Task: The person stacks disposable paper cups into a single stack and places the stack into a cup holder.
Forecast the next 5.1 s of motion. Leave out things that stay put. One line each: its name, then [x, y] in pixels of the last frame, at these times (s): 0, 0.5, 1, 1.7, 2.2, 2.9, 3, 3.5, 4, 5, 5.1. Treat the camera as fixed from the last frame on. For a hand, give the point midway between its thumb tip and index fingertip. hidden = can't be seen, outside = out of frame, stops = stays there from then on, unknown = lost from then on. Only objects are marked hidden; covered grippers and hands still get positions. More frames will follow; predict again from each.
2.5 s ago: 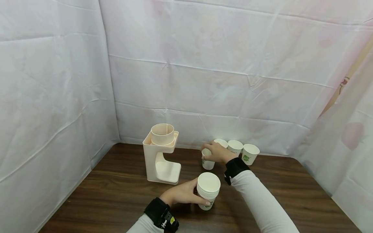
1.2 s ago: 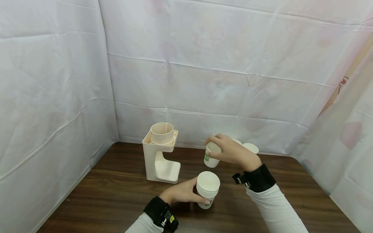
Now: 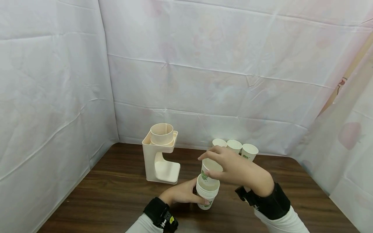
white paper cup with green logo: [210, 170] [209, 179] [207, 184] [207, 186] [208, 182] stops
right hand: [202, 168] [200, 179] [198, 187] [198, 188] [207, 176] [230, 161] [233, 160] [242, 153] [245, 151] stops

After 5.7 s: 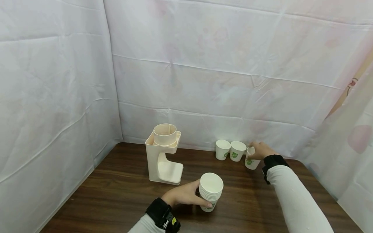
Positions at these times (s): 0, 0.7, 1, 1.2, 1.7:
right hand: [249, 154] [249, 156] [249, 156] [248, 155] [241, 154]

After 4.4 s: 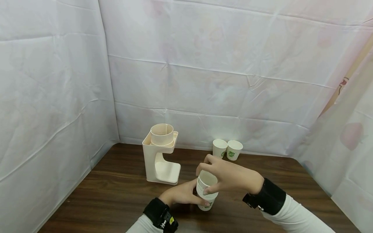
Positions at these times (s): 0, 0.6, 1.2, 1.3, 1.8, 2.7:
right hand: [202, 187] [200, 190] [198, 186] [198, 182] [206, 166] [216, 149]

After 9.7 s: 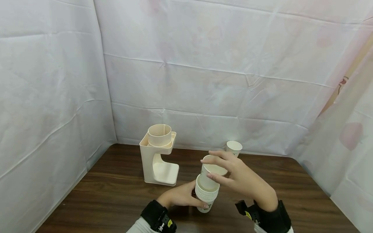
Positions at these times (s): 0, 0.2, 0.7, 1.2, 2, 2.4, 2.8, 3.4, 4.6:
white paper cup with green logo: [212, 172] [212, 174] [208, 181] [207, 186] [208, 182] stops
right hand: [206, 171] [205, 175] [199, 185] [198, 189] [208, 175] [217, 167] [221, 161] [223, 153] [227, 146]

